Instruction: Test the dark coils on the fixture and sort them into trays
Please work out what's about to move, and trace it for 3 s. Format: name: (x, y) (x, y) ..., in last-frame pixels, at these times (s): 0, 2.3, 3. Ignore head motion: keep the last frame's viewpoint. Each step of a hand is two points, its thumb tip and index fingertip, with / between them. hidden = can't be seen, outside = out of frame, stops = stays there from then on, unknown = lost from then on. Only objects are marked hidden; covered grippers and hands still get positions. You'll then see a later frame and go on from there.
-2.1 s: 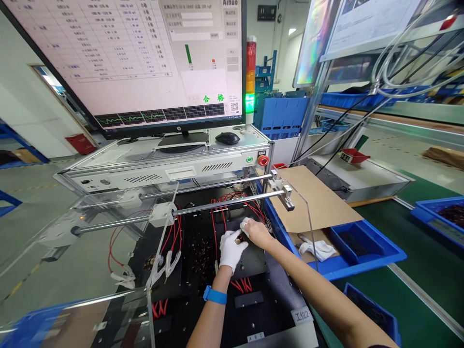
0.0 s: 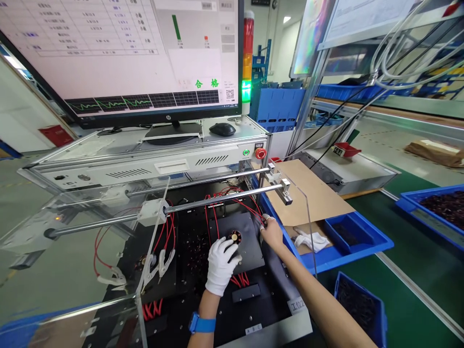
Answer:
white test clip with red wires: (262, 230) (244, 240) (244, 240)
left hand: (235, 254)/(238, 247) (241, 251)/(243, 250) (223, 268)/(212, 257)

